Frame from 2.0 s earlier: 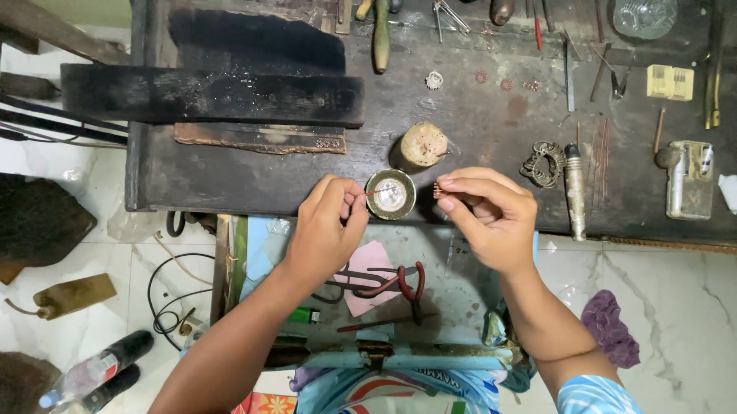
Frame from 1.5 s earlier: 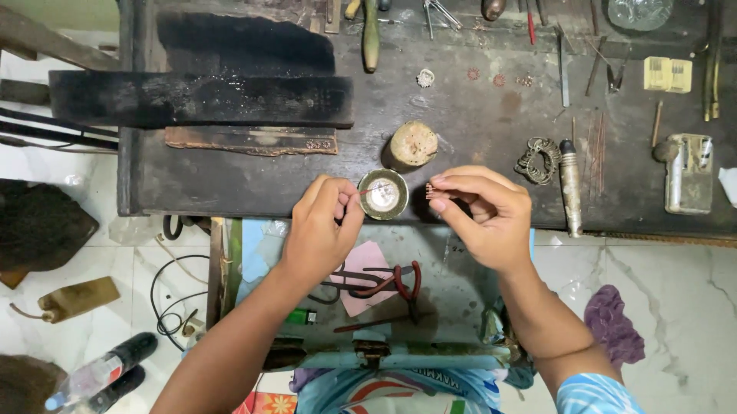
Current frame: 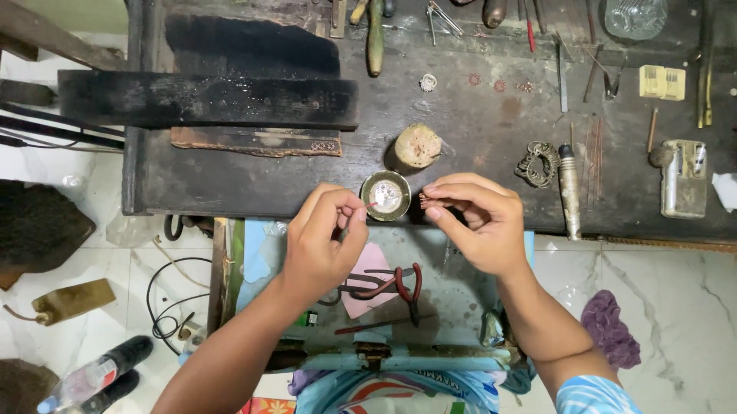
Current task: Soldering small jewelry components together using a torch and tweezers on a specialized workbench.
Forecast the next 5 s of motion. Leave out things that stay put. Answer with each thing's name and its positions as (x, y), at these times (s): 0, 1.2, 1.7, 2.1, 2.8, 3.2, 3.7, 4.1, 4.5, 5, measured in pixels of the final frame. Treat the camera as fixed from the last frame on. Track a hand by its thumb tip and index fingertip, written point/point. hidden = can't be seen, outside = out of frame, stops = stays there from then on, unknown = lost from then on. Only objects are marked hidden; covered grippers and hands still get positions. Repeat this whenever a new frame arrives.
thin copper wire pick: (371, 205) (394, 211) (394, 211) (394, 211) (388, 207) (371, 194) (372, 193) (372, 193) (373, 193) (398, 214)
left hand: (359, 208)/(361, 210) (367, 217)/(371, 215) (365, 217)/(370, 215) (366, 218)/(370, 216) (358, 216)/(362, 214) (355, 199)/(354, 200) (356, 199)/(355, 200) (357, 199)/(356, 200) (358, 199)/(358, 201) (369, 222)/(373, 220)

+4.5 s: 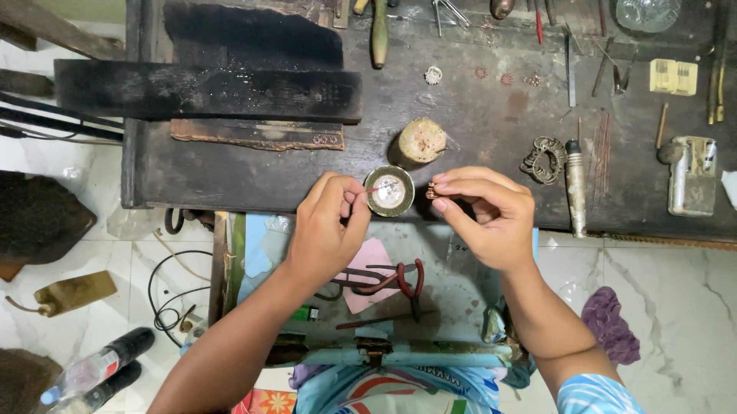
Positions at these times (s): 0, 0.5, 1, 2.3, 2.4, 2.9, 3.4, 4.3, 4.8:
thin copper wire pick: (377, 189) (402, 210) (402, 210) (375, 188) (376, 188) (376, 188) (373, 189) (397, 207) (396, 207)
small copper jewelry piece: (432, 191) (430, 197) (428, 199) (435, 186) (435, 186) (432, 185) (430, 193) (427, 206) (426, 206)
left hand: (361, 194)/(361, 197) (372, 218)/(377, 216) (375, 216)/(377, 215) (358, 194)/(357, 195) (358, 194)/(357, 196) (362, 194)/(360, 196) (356, 193)/(357, 196) (367, 214)/(369, 212) (367, 212)/(370, 212)
right hand: (435, 197)/(439, 190) (433, 203)/(438, 193) (430, 205)/(435, 197) (439, 192)/(441, 185) (440, 191)/(440, 183) (437, 193)/(439, 183) (434, 197)/(437, 187) (426, 206)/(426, 197) (426, 207)/(427, 199)

